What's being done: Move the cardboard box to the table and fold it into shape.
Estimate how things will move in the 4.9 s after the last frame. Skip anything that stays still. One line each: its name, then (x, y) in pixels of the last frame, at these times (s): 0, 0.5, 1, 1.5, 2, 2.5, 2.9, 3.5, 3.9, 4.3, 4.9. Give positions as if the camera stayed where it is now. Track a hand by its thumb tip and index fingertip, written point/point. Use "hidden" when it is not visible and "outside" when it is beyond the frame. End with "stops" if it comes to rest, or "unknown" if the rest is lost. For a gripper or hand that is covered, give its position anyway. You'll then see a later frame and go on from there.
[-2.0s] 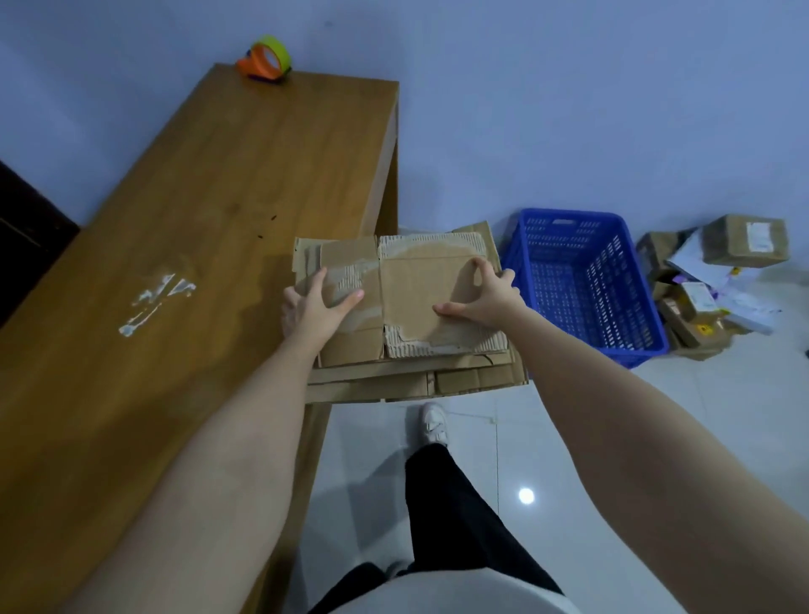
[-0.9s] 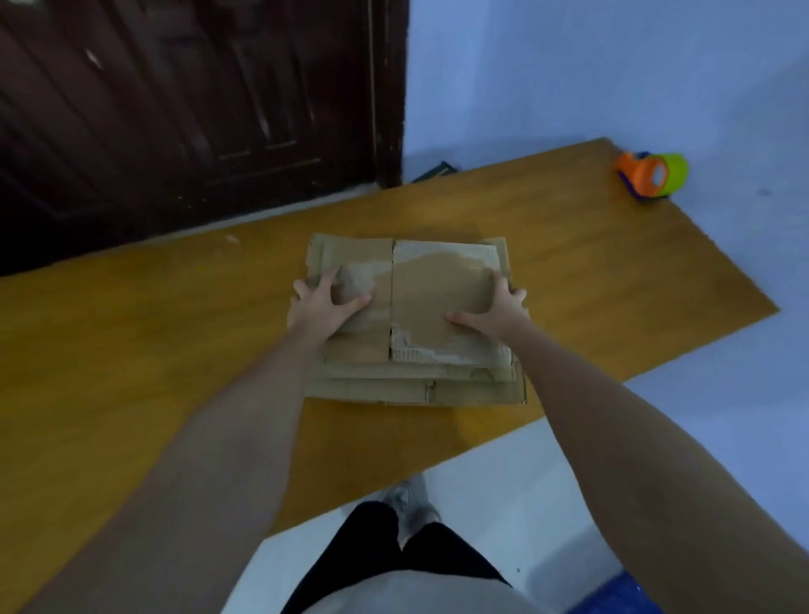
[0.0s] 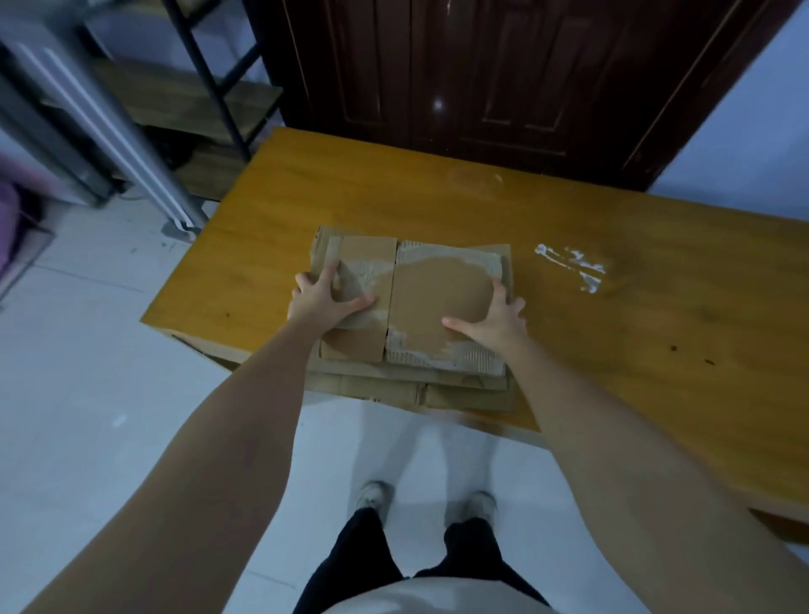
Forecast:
small cardboard box: (416, 304) (406, 302) (412, 310) (435, 295) (641, 448) outside outside outside outside outside outside
left hand: (376, 296)/(336, 260) (367, 294)/(337, 259) (381, 302)/(339, 276) (415, 284)/(373, 239) (625, 437)/(625, 355) outside outside outside outside outside/(787, 258) outside/(752, 252)
right hand: (442, 317)/(497, 279) (429, 320)/(499, 297) (426, 323)/(489, 302) (446, 309)/(526, 298) (652, 471)/(761, 508) outside outside outside outside outside outside

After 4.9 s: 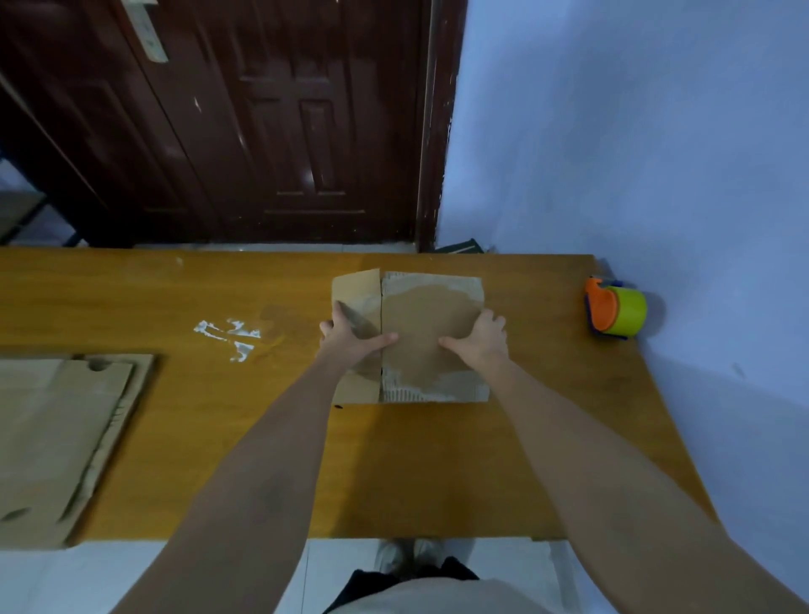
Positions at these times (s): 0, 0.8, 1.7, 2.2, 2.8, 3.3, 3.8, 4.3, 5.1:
small cardboard box: (410, 337) (431, 319) (436, 314) (436, 327) (434, 329) (435, 328) (438, 324) stops
left hand: (399, 335)/(334, 301) (407, 315)/(377, 285) (408, 342)/(383, 296) (375, 336)/(375, 306) (367, 298)/(368, 297) (386, 303)/(384, 271) (413, 306)/(383, 272) (408, 338)/(389, 286) (405, 340)/(395, 294)
right hand: (439, 338)/(483, 314) (483, 314)/(499, 319) (492, 329)/(493, 310) (511, 318)/(497, 311) (502, 302)/(500, 296) (477, 305)/(475, 276) (480, 300)/(488, 269) (491, 350)/(492, 295) (490, 346)/(482, 300)

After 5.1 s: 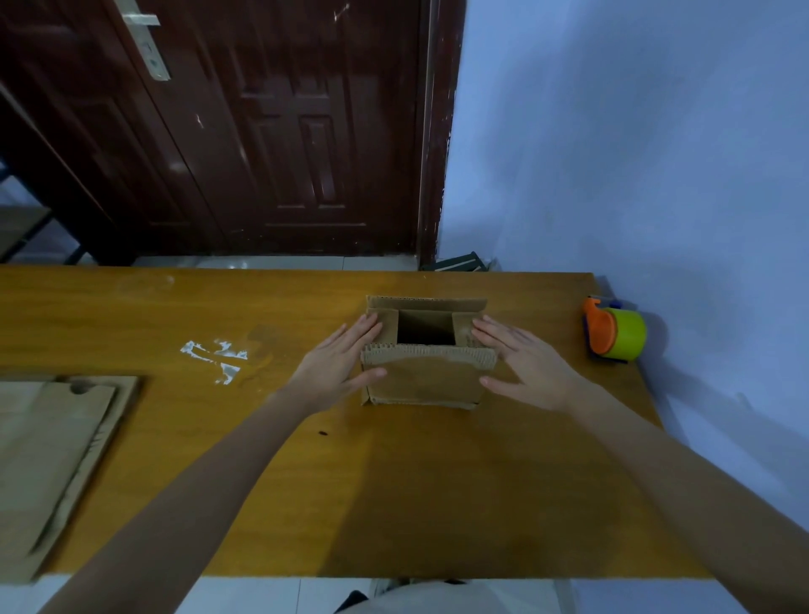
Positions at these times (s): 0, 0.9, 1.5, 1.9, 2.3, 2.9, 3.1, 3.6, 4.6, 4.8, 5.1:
small cardboard box: (426, 353) (425, 353) (426, 357) (426, 357) (425, 360) (419, 382) (416, 389) (425, 387) (423, 379) (422, 390) (423, 408)
left hand: (387, 369)/(380, 318) (377, 345)/(355, 287) (377, 334)/(383, 317) (381, 329)/(370, 323) (379, 333)/(363, 338) (365, 412)/(354, 387) (364, 432)/(357, 412) (381, 419)/(369, 417) (388, 419)/(365, 398) (386, 435)/(363, 413) (386, 462)/(367, 434)
right hand: (477, 376)/(470, 325) (474, 359)/(498, 288) (483, 335)/(476, 324) (478, 337)/(491, 328) (478, 342)/(479, 339) (475, 413)/(479, 385) (468, 438)/(475, 407) (473, 414)/(482, 399) (464, 426)/(478, 386) (463, 443)/(478, 407) (466, 464)/(477, 422)

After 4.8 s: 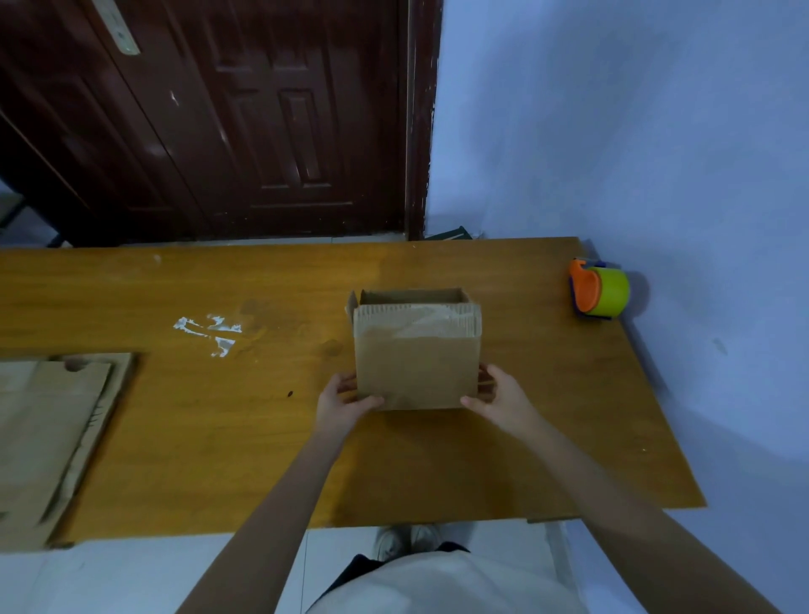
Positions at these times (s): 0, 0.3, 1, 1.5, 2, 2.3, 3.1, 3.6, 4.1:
small cardboard box: (416, 351) (418, 367) (416, 372) (417, 364) (419, 378) stops
left hand: (383, 393)/(360, 375) (385, 419)/(365, 394) (338, 403)/(348, 380) (343, 349)/(354, 347) (364, 378)/(356, 372) (371, 381)/(355, 374) (369, 391)/(366, 367) (370, 383)/(338, 324) (363, 389)/(368, 360)
right hand: (457, 398)/(470, 365) (461, 417)/(470, 379) (491, 392)/(483, 374) (480, 348)/(475, 350) (471, 374)/(475, 366) (470, 378)/(477, 369) (469, 411)/(466, 370) (465, 392)/(483, 320) (463, 383)/(464, 352)

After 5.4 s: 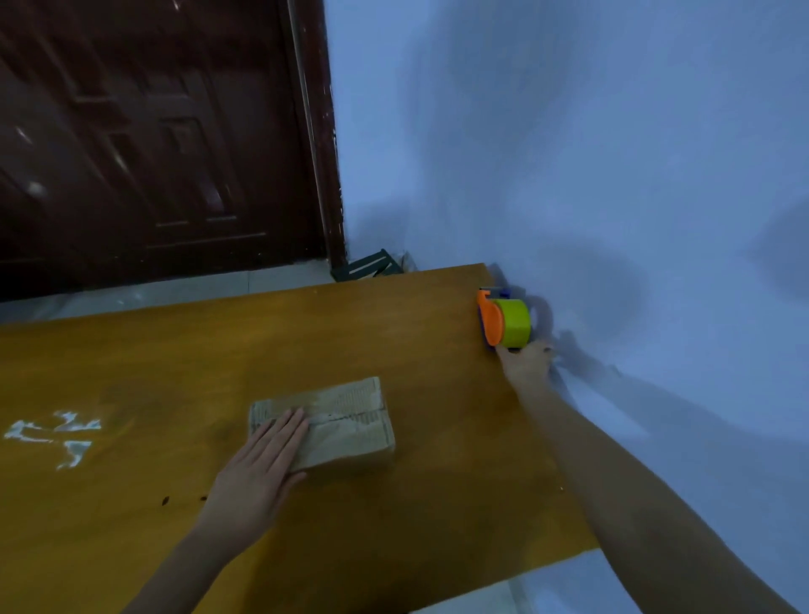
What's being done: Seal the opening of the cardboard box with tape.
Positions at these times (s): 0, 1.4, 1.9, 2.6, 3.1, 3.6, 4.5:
orange and blue tape dispenser: (504, 319) hidden hidden (356, 408) (333, 399) (330, 375) (338, 375)

